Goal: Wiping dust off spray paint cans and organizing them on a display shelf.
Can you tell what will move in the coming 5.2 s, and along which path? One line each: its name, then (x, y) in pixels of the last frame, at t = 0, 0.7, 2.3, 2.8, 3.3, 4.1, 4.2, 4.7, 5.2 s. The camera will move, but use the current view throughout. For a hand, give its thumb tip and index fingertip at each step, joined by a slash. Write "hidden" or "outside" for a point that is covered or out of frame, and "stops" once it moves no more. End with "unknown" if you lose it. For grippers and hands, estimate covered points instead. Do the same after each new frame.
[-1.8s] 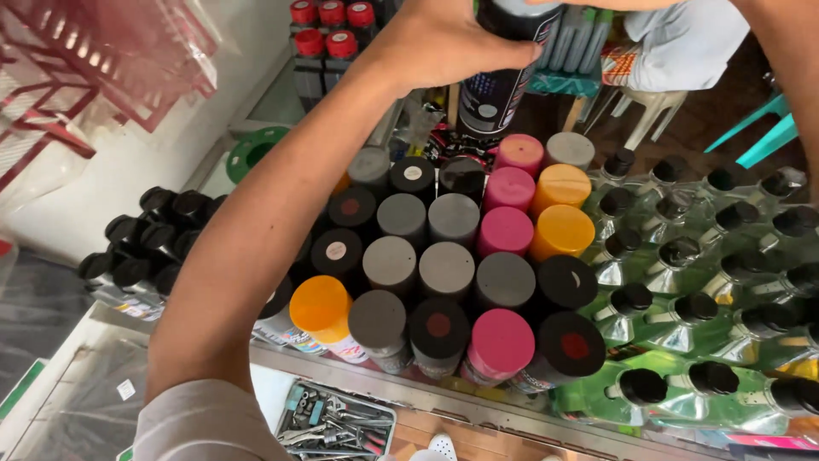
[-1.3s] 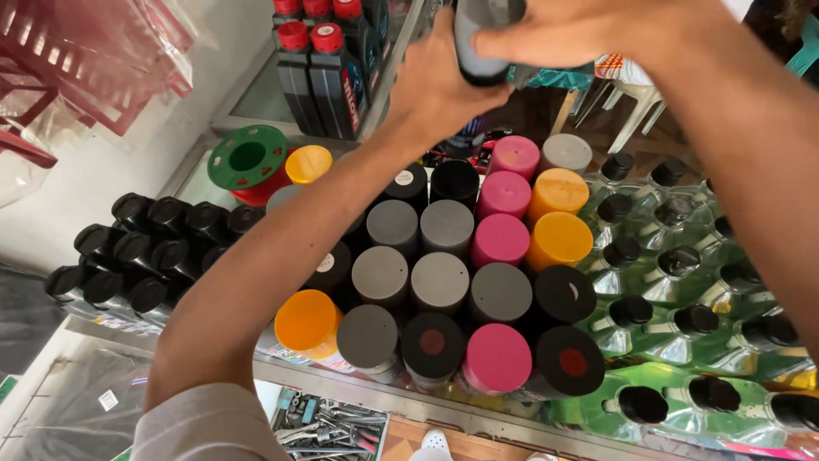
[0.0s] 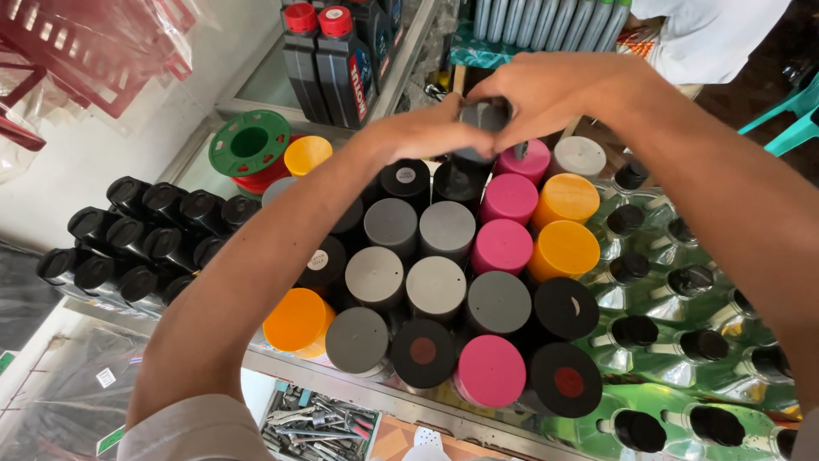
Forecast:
gray-capped black spray paint can: (482, 131) (484, 139) (466, 152) (466, 152) (466, 152) hidden hidden hidden hidden
pink-capped spray paint can: (489, 374) (489, 374) (489, 369) outside outside outside outside outside outside
left hand: (489, 154)/(473, 115) (472, 131)/(454, 130) outside outside/(477, 432) outside outside outside outside outside
right hand: (501, 152)/(487, 121) (492, 163)/(496, 141) (494, 423)/(486, 343) outside outside outside outside outside outside

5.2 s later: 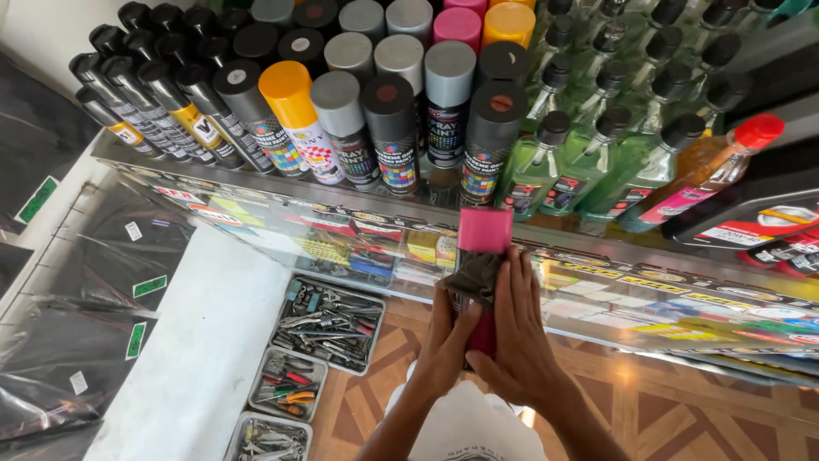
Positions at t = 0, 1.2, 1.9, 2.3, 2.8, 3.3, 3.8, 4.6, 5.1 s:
pink-capped spray paint can: (480, 288) (442, 297) (547, 308) (600, 311) (608, 307) (590, 304) (596, 307) (563, 311) (555, 303)
dark wiping cloth: (476, 278) (465, 293) (572, 306) (641, 276) (656, 280) (634, 275) (631, 288) (579, 365) (576, 361)
left hand: (470, 309)/(472, 277) (432, 311)/(435, 277) (533, 323)/(533, 291) (601, 333)/(586, 297) (604, 326)/(598, 294) (565, 311)/(591, 312) (586, 324)/(585, 293) (572, 324)/(557, 291) (559, 314)/(549, 280)
right hand: (469, 351)/(500, 269) (437, 374)/(460, 294) (535, 414)/(564, 332) (591, 394)/(631, 314) (600, 388)/(643, 306) (565, 387)/(606, 308) (581, 376)/(627, 297) (553, 422)/(592, 344) (548, 424)/(587, 343)

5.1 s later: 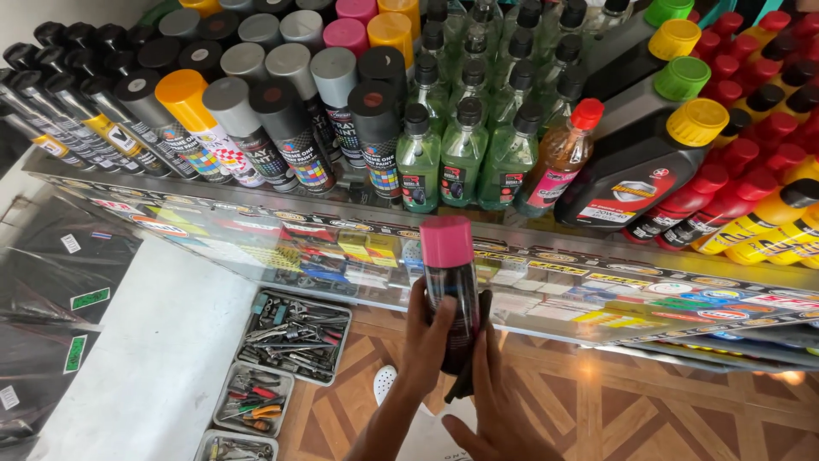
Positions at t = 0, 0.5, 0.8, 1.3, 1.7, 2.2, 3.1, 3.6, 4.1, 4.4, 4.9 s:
pink-capped spray paint can: (452, 295) (452, 302) (479, 311) (476, 310) (451, 300) (454, 291) (480, 301) (480, 304) (448, 290) (453, 288) (444, 296)
dark wiping cloth: (473, 348) (477, 342) (508, 257) (506, 281) (478, 357) (480, 333) (507, 257) (504, 292) (491, 351) (512, 359) (523, 357)
left hand: (449, 303)/(448, 274) (441, 302)/(447, 278) (477, 321)/(477, 292) (479, 325)/(477, 295) (468, 315)/(459, 291) (465, 307)/(448, 277) (485, 317)/(486, 288) (485, 315)/(485, 293) (465, 295)/(456, 281) (480, 303)/(450, 276) (471, 312)/(447, 278)
right hand: (447, 410)/(482, 331) (447, 409)/(481, 331) (477, 357)/(504, 276) (473, 380)/(501, 298) (456, 414)/(483, 336) (447, 393)/(486, 324) (485, 329)/(508, 263) (479, 365)/(504, 289) (473, 399)/(504, 332) (541, 391)/(494, 335) (562, 387)/(504, 339)

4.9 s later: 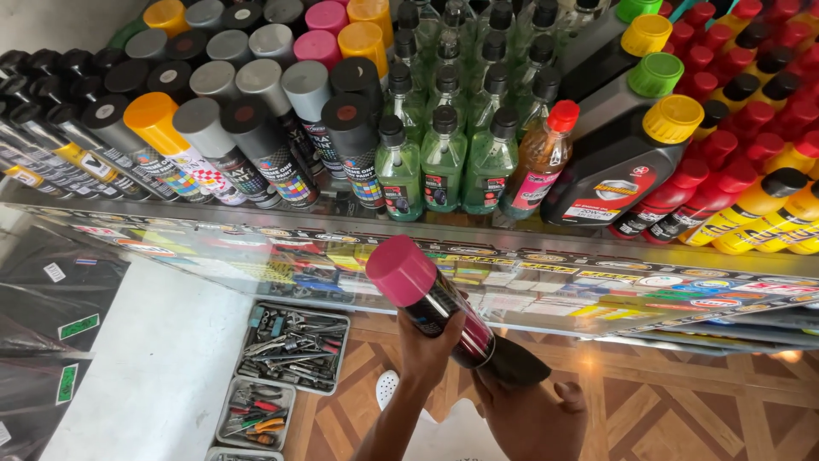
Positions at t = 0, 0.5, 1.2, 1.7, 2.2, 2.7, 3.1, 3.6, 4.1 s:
pink-capped spray paint can: (433, 303) (429, 303) (478, 361) (464, 377) (455, 359) (446, 332) (451, 322) (442, 315) (426, 320)
dark wiping cloth: (514, 362) (502, 371) (442, 301) (481, 369) (490, 308) (474, 349) (499, 361) (503, 349) (484, 361)
left hand: (460, 319)/(434, 285) (461, 322)/(433, 290) (489, 387)/(493, 335) (470, 412)/(465, 355) (461, 394)/(455, 339) (465, 358)/(437, 294) (485, 341)/(446, 288) (479, 338)/(443, 292) (460, 346)/(419, 296)
right hand: (556, 391)/(495, 345) (526, 375)/(505, 354) (522, 358)/(492, 293) (469, 383)/(468, 336) (485, 345)/(481, 305) (458, 410)/(467, 335) (530, 403)/(475, 348) (540, 394)/(485, 348) (508, 368)/(480, 348)

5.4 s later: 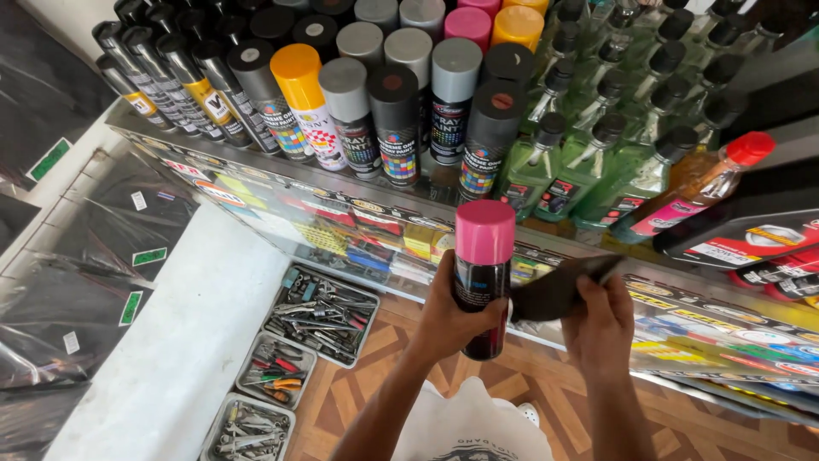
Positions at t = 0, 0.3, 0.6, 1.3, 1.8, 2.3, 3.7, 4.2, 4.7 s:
pink-capped spray paint can: (482, 279) (455, 281) (445, 275) (420, 141) (434, 142) (436, 130) (444, 123) stops
gray-capped black spray paint can: (450, 102) (450, 102) (450, 102) (450, 102) (450, 102) (450, 102) (460, 59) (492, 43) (540, 19)
dark wiping cloth: (561, 289) (514, 283) (491, 276) hidden hidden hidden (536, 62) (591, 50) (691, 30)
left hand: (499, 308)/(482, 257) (433, 301)/(484, 271) (422, 292)/(473, 262) (438, 193)/(413, 144) (444, 190)/(420, 140) (439, 184)/(412, 150) (468, 234)/(433, 210) (468, 275)/(441, 257) (371, 332)/(362, 325)
right hand: (584, 286)/(581, 267) (499, 279)/(495, 212) (460, 282)/(464, 201) (436, 155)/(431, 94) (467, 145)/(447, 97) (462, 123)/(457, 88) (486, 79)/(456, 30) unknown

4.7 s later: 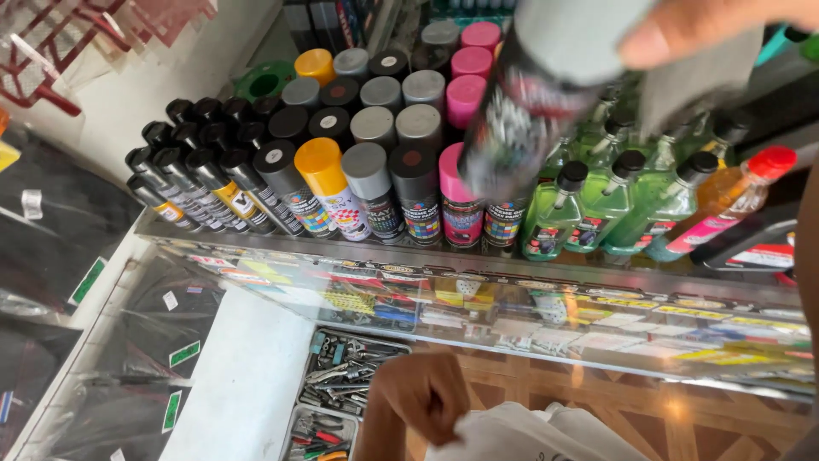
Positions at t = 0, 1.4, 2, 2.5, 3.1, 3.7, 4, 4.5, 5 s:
gray-capped black spray paint can: (537, 90) (683, 362) (661, 344) (586, 328) (580, 339) (583, 351) (626, 373) (627, 374) (613, 373)
dark wiping cloth: (694, 85) (672, 353) (638, 336) (579, 345) (582, 393) (611, 372) (609, 348) (622, 328) (638, 336)
left hand: (437, 416)/(427, 411) (614, 376)/(648, 359) (625, 369)/(632, 341) (545, 362)/(540, 332) (548, 362)/(547, 328) (557, 370)/(553, 334) (592, 383)/(598, 358) (596, 385)/(594, 350) (575, 383)/(580, 355)
right hand: (661, 106)/(611, 55) (691, 415)/(678, 356) (629, 444)/(639, 363) (580, 432)/(584, 343) (579, 448)/(583, 366) outside/(603, 383) (618, 428)/(620, 332) (621, 423)/(621, 329) (628, 441)/(614, 343)

